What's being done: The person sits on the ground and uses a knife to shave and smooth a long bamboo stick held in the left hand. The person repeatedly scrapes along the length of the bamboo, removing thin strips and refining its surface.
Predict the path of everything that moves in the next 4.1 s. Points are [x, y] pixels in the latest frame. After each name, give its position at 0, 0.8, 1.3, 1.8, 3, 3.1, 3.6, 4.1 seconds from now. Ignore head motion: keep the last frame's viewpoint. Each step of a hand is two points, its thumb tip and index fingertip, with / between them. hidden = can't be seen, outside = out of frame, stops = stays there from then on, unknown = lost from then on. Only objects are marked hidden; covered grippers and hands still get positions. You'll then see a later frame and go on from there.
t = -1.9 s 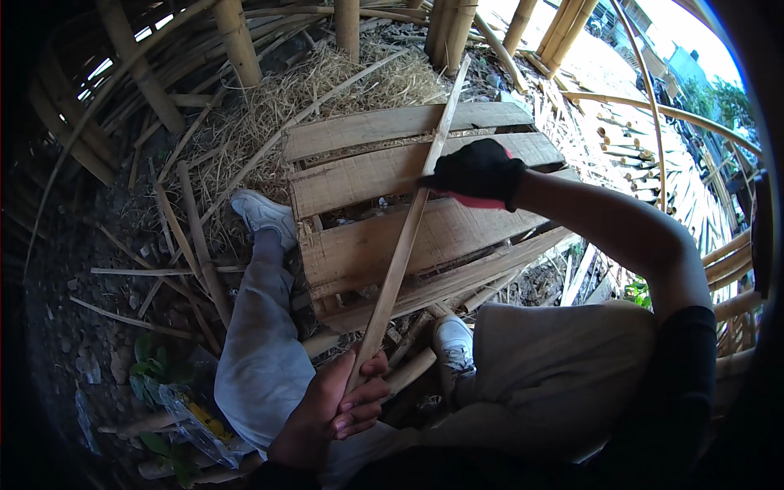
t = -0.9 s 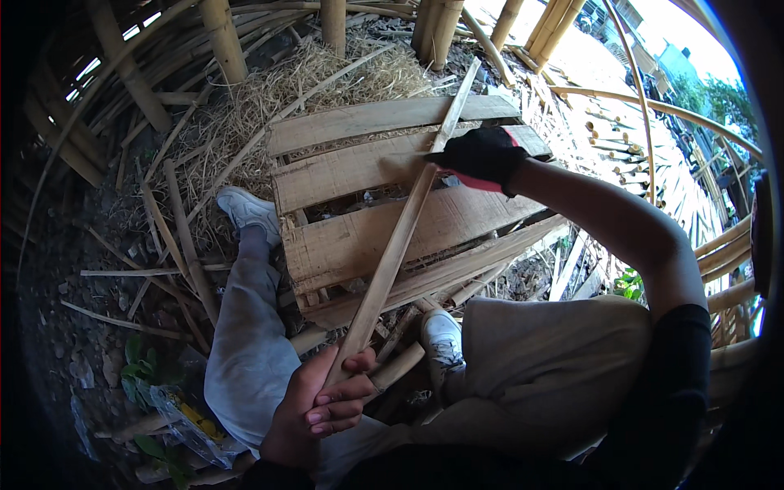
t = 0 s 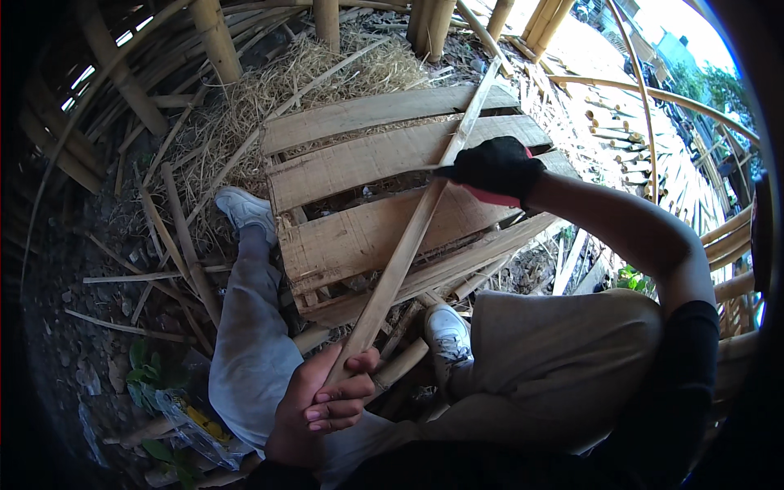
long flat bamboo strip: [421, 217] [426, 216] [366, 201] [360, 211] [372, 207] [374, 210] [379, 206] [382, 206]
small knife with dark handle: [441, 170] [465, 111] [345, 303] [342, 301] [366, 277] [392, 183] [407, 159] [413, 141]
left hand: [344, 342]/[349, 366] [339, 338]/[346, 371] [324, 323]/[332, 341] [327, 326]/[327, 348] [335, 334]/[340, 353] [335, 332]/[342, 352] [334, 324]/[341, 350] [336, 325]/[348, 352]
right hand: [450, 184]/[461, 178] [474, 116]/[487, 117] [376, 313]/[354, 303] [378, 293]/[372, 282] [387, 274]/[389, 264] [409, 185]/[403, 180] [418, 164]/[417, 160] [410, 147]/[426, 148]

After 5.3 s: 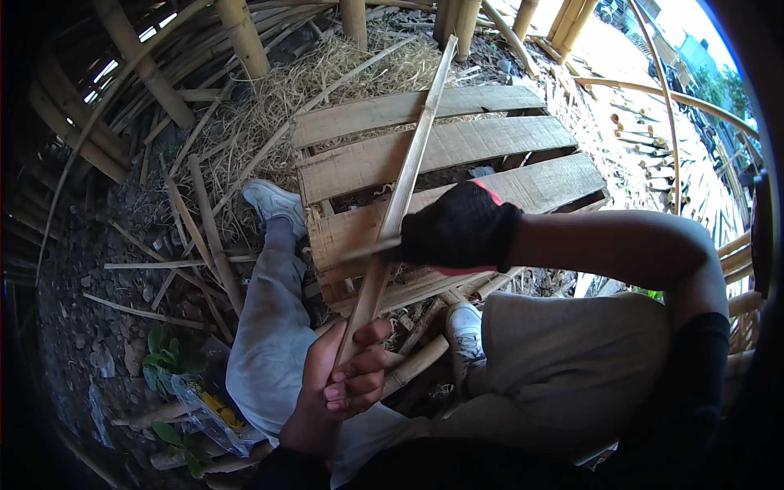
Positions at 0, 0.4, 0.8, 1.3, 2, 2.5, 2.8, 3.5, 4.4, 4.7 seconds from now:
long flat bamboo strip: [399, 201] [404, 195] [406, 200] [411, 201] [417, 202] [406, 205] [390, 191] [333, 197] [394, 195] [400, 200]
small knife with dark handle: [392, 246] [383, 243] [405, 184] [400, 247] [414, 205] [443, 120] [415, 101] [386, 157] [396, 125] [438, 106]
left hand: [355, 318]/[354, 338] [356, 320]/[353, 342] [356, 322]/[352, 344] [359, 326]/[355, 347] [357, 317]/[356, 338] [349, 312]/[368, 346] [357, 319]/[378, 338] [309, 305]/[333, 329] [335, 304]/[359, 327] [336, 304]/[356, 328]
right hand: [405, 252]/[419, 238] [402, 225]/[420, 219] [408, 188]/[429, 191] [416, 248]/[434, 231] [424, 216]/[427, 209] [450, 136]/[470, 133] [423, 118]/[431, 97] [398, 174]/[397, 165] [408, 136]/[410, 131] [446, 117]/[465, 138]

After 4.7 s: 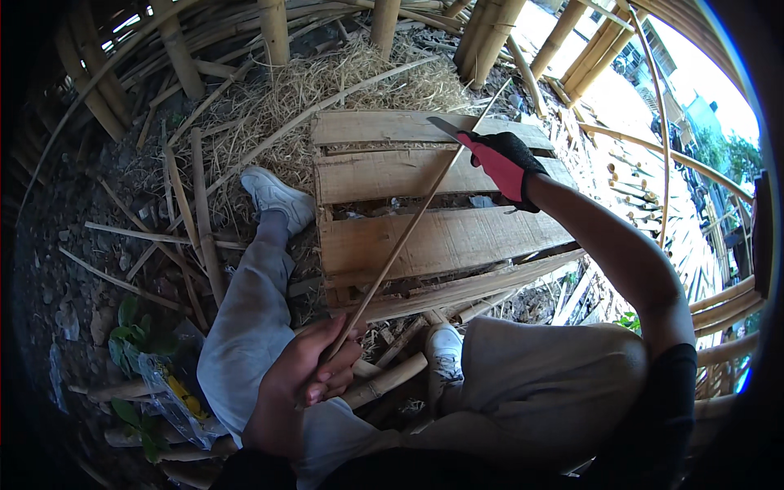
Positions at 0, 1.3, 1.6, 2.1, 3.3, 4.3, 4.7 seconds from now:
small knife with dark handle: [459, 134] [410, 188] [406, 190] [410, 189] [425, 181] [387, 224] [401, 213]
left hand: [337, 311]/[354, 337] [350, 318]/[363, 336] [340, 326]/[352, 344] [345, 322]/[353, 345] [350, 317]/[361, 333] [342, 326]/[348, 344] [351, 323]/[361, 338]
right hand: [465, 145]/[478, 168] [428, 174]/[454, 206] [422, 183]/[439, 200] [425, 177]/[449, 210] [428, 175]/[447, 215] [392, 224]/[410, 231] [403, 221]/[414, 232]

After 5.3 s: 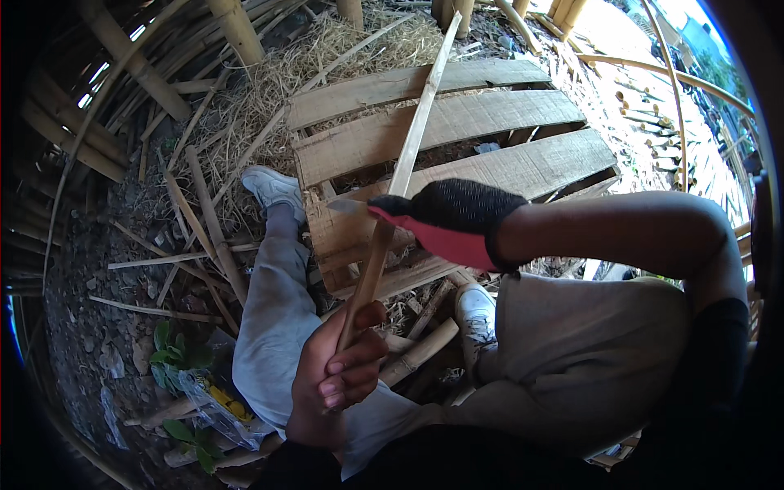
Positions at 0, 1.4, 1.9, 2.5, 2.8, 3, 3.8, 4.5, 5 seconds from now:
long flat bamboo strip: [401, 181] [398, 175] [396, 174] [392, 177] [392, 180] [388, 181] [391, 176] [361, 158] [371, 160]
small knife with dark handle: [371, 209] [393, 120] [422, 121] [375, 189] [380, 155] [369, 190] [378, 189] [360, 190] [417, 211]
left hand: [350, 307]/[360, 319] [349, 296]/[358, 318] [348, 295]/[353, 318] [350, 301]/[356, 320] [341, 293]/[351, 323] [339, 298]/[347, 328] [346, 298]/[357, 326] [379, 316]/[414, 321] [237, 271]/[251, 252]
right hand: [393, 217]/[395, 215] [412, 130]/[410, 123] [432, 133]/[445, 155] [374, 186]/[422, 220] [386, 154]/[422, 189] [378, 172]/[418, 209] [382, 193]/[415, 216] [347, 239]/[354, 231] [434, 248]/[446, 237]

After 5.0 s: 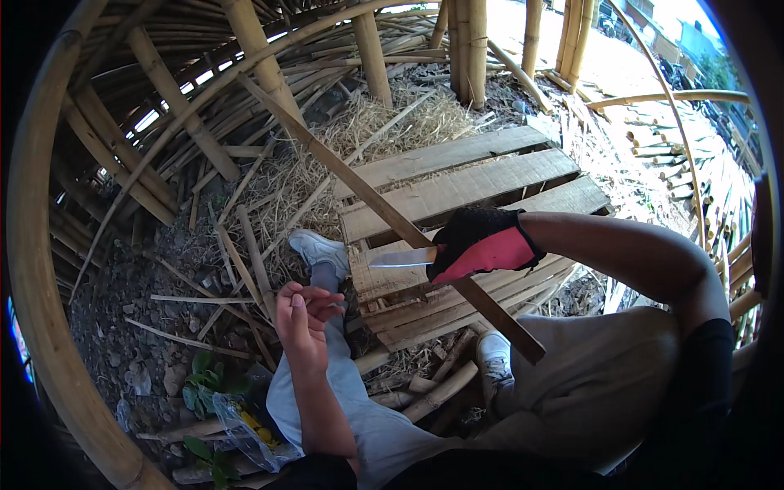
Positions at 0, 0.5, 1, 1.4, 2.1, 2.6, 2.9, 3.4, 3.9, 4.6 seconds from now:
long flat bamboo strip: [394, 220] [335, 299] [354, 308] [368, 309] [359, 307] [367, 304] [367, 306] [384, 310] [397, 307] [370, 318]
small knife with dark handle: [428, 256] [478, 260] [443, 230] [426, 224] [406, 249] [432, 203] [440, 201] [491, 160] [502, 166] [482, 205]
left hand: [293, 297]/[304, 287] [273, 318]/[282, 304] [287, 364]/[322, 370] [305, 355]/[335, 373] [285, 348]/[318, 373] [297, 344]/[330, 372] [299, 343]/[330, 372] [316, 341]/[341, 369] [334, 338]/[355, 366] [295, 351]/[322, 380]
right hand: [439, 280]/[451, 276] [490, 258]/[481, 246] [448, 238]/[448, 233] [434, 225]/[427, 215] [415, 237]/[426, 227] [441, 203]/[439, 188] [446, 192]/[459, 191] [491, 151]/[513, 158] [493, 144]/[524, 161] [494, 214]/[498, 204]

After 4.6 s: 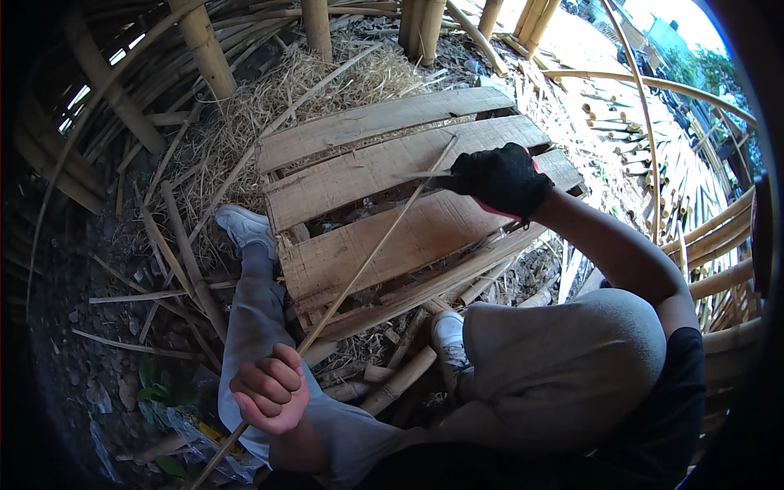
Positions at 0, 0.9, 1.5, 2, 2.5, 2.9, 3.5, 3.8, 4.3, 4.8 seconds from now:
long flat bamboo strip: [314, 333] [304, 327] [334, 332] [350, 345] [346, 340] [353, 345] [346, 346] [347, 342] [337, 345] [328, 343]
small knife with dark handle: [441, 175] [528, 102] [381, 266] [422, 207] [417, 238] [432, 211] [432, 220] [429, 230] [487, 152] [488, 146]
left hand: [232, 394]/[272, 411] [215, 379]/[254, 403] [252, 390]/[296, 406] [287, 421]/[319, 421] [285, 414]/[316, 413] [287, 432]/[314, 426] [274, 431]/[306, 428] [274, 419]/[306, 419] [256, 413]/[296, 419] [245, 406]/[285, 415]
right hand: [455, 188]/[459, 174] [531, 109]/[539, 116] [398, 277]/[404, 261] [428, 222]/[426, 212] [437, 238]/[433, 231] [434, 216]/[455, 201] [443, 224]/[464, 214] [441, 235]/[460, 215] [490, 156]/[493, 152] [494, 153]/[509, 152]

